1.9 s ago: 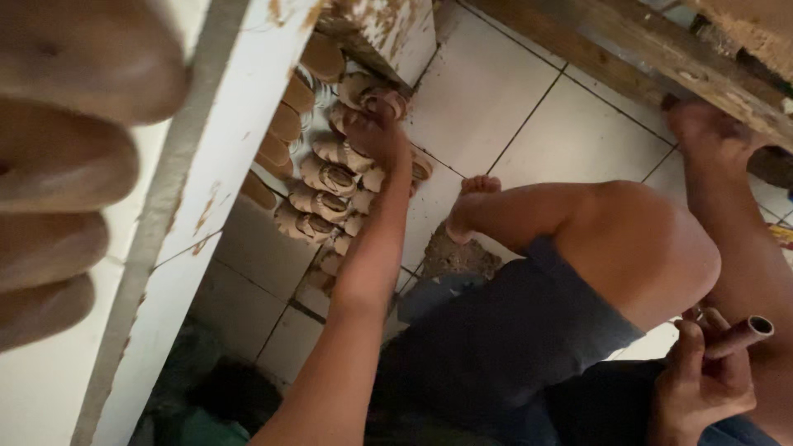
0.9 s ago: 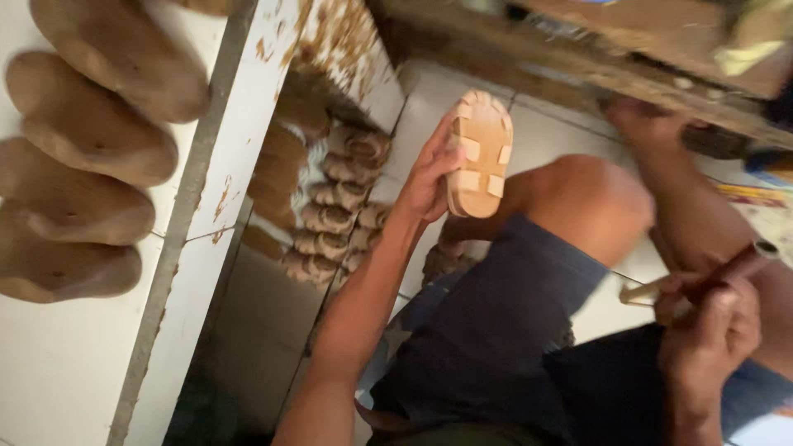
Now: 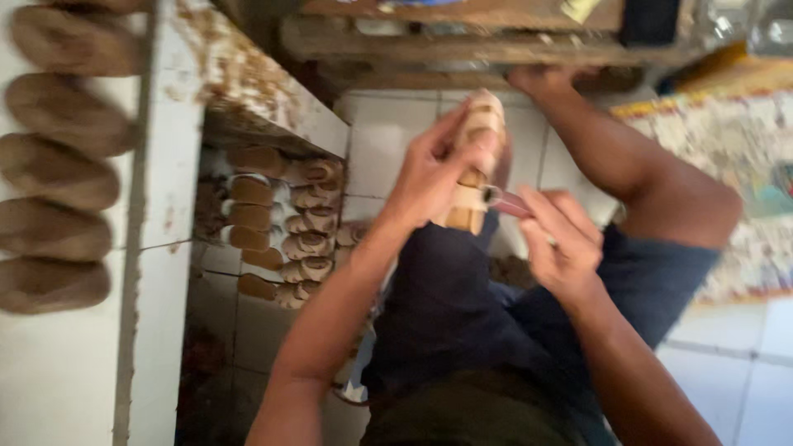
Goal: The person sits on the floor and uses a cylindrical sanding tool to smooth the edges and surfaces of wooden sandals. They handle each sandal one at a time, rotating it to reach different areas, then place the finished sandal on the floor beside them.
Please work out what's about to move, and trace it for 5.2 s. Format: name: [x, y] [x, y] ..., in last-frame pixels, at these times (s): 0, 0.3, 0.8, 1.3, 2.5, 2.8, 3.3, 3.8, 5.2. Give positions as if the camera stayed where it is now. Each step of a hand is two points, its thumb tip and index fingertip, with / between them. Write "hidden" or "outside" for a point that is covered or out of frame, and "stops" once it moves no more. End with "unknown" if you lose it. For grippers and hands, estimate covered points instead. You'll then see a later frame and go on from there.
reddish metal tube tool: [512, 204] [518, 198] [492, 197] [494, 168] [494, 167] [579, 173] [496, 169] [526, 167] [526, 164]
beige strapped sandal on a last: [472, 164] [471, 164] [480, 167] [480, 168] [481, 166] [471, 168] [465, 184] [464, 185] [481, 162]
left hand: [486, 142]/[475, 96] [480, 141]/[477, 101] [491, 145]/[489, 99] [490, 133]/[495, 99] [479, 132]/[492, 108] [490, 185]/[489, 101] [491, 211]/[503, 140] [492, 214]/[504, 155] [495, 202]/[516, 140]
right hand: [522, 213]/[524, 188] [525, 206]/[525, 178] [514, 218]/[516, 190] [516, 195]/[520, 166] [509, 190]/[514, 164] [572, 203]/[573, 176] [518, 186]/[519, 157] [539, 179]/[539, 154] [541, 186]/[542, 159]

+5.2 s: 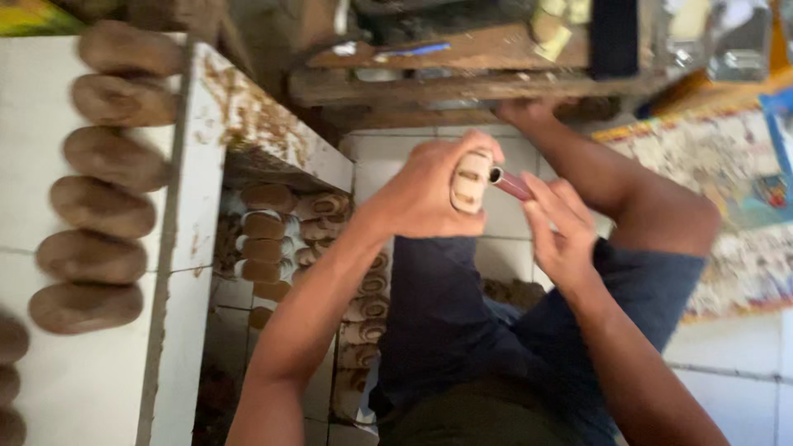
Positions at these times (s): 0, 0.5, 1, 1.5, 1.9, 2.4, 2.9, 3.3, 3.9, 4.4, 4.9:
reddish metal tube tool: [513, 186] [505, 210] [508, 206] [542, 190] [508, 148] [490, 241] [503, 220] [516, 229] [508, 223] [468, 240] [500, 214]
beige strapped sandal on a last: [468, 183] [475, 195] [465, 206] [504, 251] [478, 215] [456, 201] [449, 198] [446, 191] [449, 191] [462, 191] [459, 202]
left hand: [486, 220]/[499, 163] [487, 220]/[500, 158] [483, 231]/[495, 175] [517, 262]/[537, 210] [462, 179]/[477, 156] [436, 162]/[459, 161] [440, 155]/[460, 159] [428, 156]/[456, 153] [445, 165]/[425, 136] [459, 166]/[444, 139] [462, 179]/[452, 150]
right hand: [528, 205]/[526, 180] [522, 211]/[524, 187] [524, 219]/[522, 195] [539, 224]/[530, 201] [524, 182]/[531, 153] [505, 237]/[502, 217] [519, 228]/[517, 208] [528, 231]/[525, 208] [518, 232]/[511, 210] [505, 240]/[502, 220] [514, 223]/[508, 200]

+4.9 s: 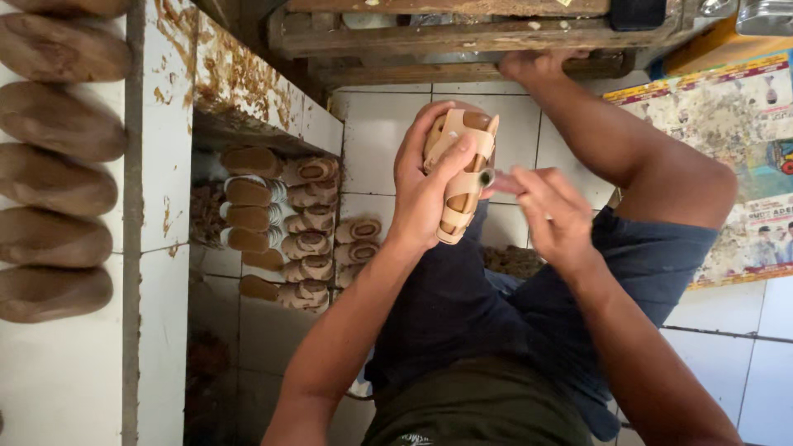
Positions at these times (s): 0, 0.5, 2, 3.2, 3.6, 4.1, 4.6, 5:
reddish metal tube tool: [504, 183] [513, 185] [554, 182] [616, 161] [672, 188] [603, 174] [652, 195] [606, 162]
beige strapped sandal on a last: [461, 171] [459, 173] [453, 196] [341, 180] [303, 200] stops
beige strapped sandal on a last: [358, 229] [358, 229] [358, 229] [358, 229] [358, 229] [349, 229] [375, 227] [390, 125]
left hand: [466, 146]/[454, 111] [467, 154]/[454, 115] [468, 168]/[461, 127] [342, 184]/[345, 179] [300, 192]/[288, 204] [346, 215]/[336, 233] [372, 224]/[383, 221] [381, 142]/[377, 92]
right hand: [518, 192]/[513, 168] [525, 192]/[521, 165] [551, 197]/[550, 165] [575, 167]/[584, 145] [641, 198]/[644, 186] [566, 182]/[565, 168] [615, 208]/[616, 193] [594, 187]/[582, 170]

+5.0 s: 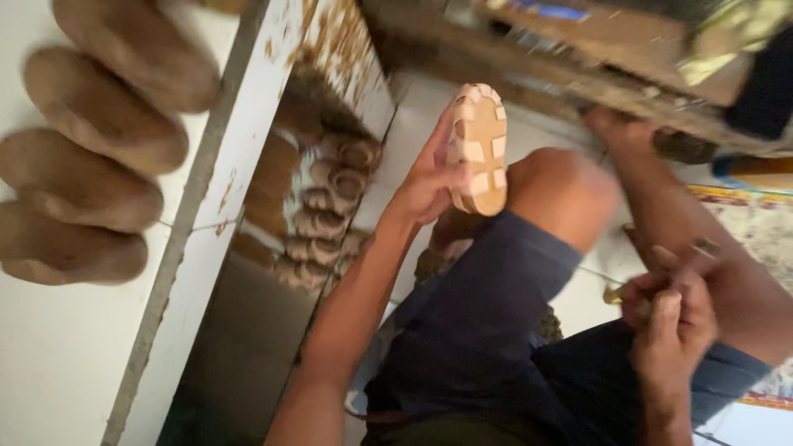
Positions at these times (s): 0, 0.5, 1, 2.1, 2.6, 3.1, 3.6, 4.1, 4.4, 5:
reddish metal tube tool: [688, 266] [535, 262] [577, 264] [582, 233] [586, 257] [598, 256] [656, 250] [607, 242] [591, 243] [558, 242]
beige strapped sandal on a last: [478, 149] [563, 220] [566, 224] [572, 229] [568, 228] [562, 228] [580, 238] [562, 241] [564, 245] [572, 254]
left hand: [464, 165]/[471, 105] [582, 200]/[584, 144] [588, 201]/[589, 146] [588, 191]/[599, 154] [579, 191]/[587, 158] [566, 188]/[578, 164] [589, 268]/[601, 167] [561, 262]/[604, 196] [562, 263]/[611, 197] [557, 271]/[621, 216]
right hand: [667, 287]/[656, 262] [558, 288]/[578, 264] [591, 279]/[603, 257] [594, 263]/[611, 240] [594, 272]/[610, 249] [601, 275]/[623, 249] [647, 276]/[661, 246] [614, 259]/[632, 235] [600, 259]/[615, 234] [579, 272]/[595, 251]

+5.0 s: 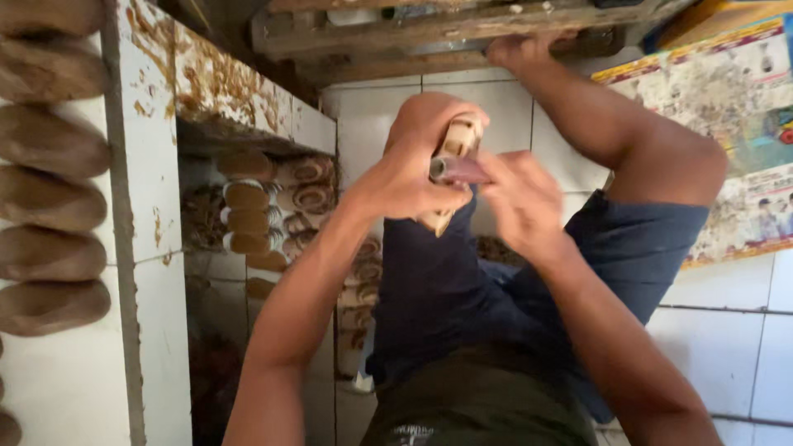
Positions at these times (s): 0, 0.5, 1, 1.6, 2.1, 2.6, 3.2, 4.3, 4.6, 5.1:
reddish metal tube tool: [461, 170] [479, 156] [504, 149] [476, 173] [502, 161] [525, 171] [498, 176] [491, 208] [482, 215] [490, 194]
beige strapped sandal on a last: [452, 171] [456, 143] [453, 149] [464, 155] [456, 163] [463, 179] [467, 169] [442, 167] [452, 162] [430, 157]
left hand: [466, 194]/[481, 123] [476, 186]/[481, 104] [474, 188]/[482, 109] [482, 198]/[489, 117] [474, 191]/[485, 123] [470, 196]/[487, 139] [478, 188]/[493, 126] [438, 129]/[445, 116] [448, 124]/[452, 111] [428, 119]/[435, 96]
right hand: [493, 188]/[490, 163] [500, 165]/[501, 139] [516, 166]/[515, 136] [498, 182]/[503, 157] [511, 173]/[512, 145] [531, 171]/[537, 146] [514, 182]/[516, 158] [504, 206]/[499, 184] [507, 214]/[507, 194] [510, 208]/[506, 183]

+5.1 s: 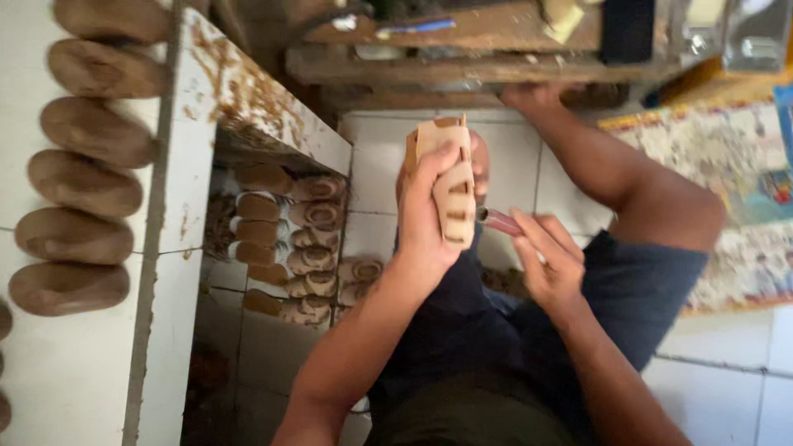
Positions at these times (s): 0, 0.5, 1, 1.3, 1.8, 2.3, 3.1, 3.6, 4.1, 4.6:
reddish metal tube tool: [501, 223] [453, 216] [484, 221] [485, 205] [490, 203] [518, 197] [521, 169] [578, 176] [619, 225] [542, 287]
beige strapped sandal on a last: [449, 181] [455, 169] [462, 176] [464, 180] [461, 185] [462, 188] [462, 191] [467, 197] [503, 200] [491, 198]
left hand: [450, 146]/[458, 127] [455, 134]/[437, 108] [465, 140]/[447, 110] [468, 142]/[454, 116] [471, 152]/[460, 122] [463, 153]/[459, 126] [463, 153]/[461, 129] [478, 166]/[471, 134] [408, 142]/[484, 135] [424, 183]/[466, 152]
right hand: [518, 238]/[516, 213] [484, 231]/[486, 209] [505, 226]/[503, 204] [515, 218]/[516, 195] [507, 213]/[504, 186] [530, 206]/[529, 181] [534, 185]/[535, 158] [565, 199]/[560, 173] [531, 243]/[536, 228] [512, 232]/[534, 221]

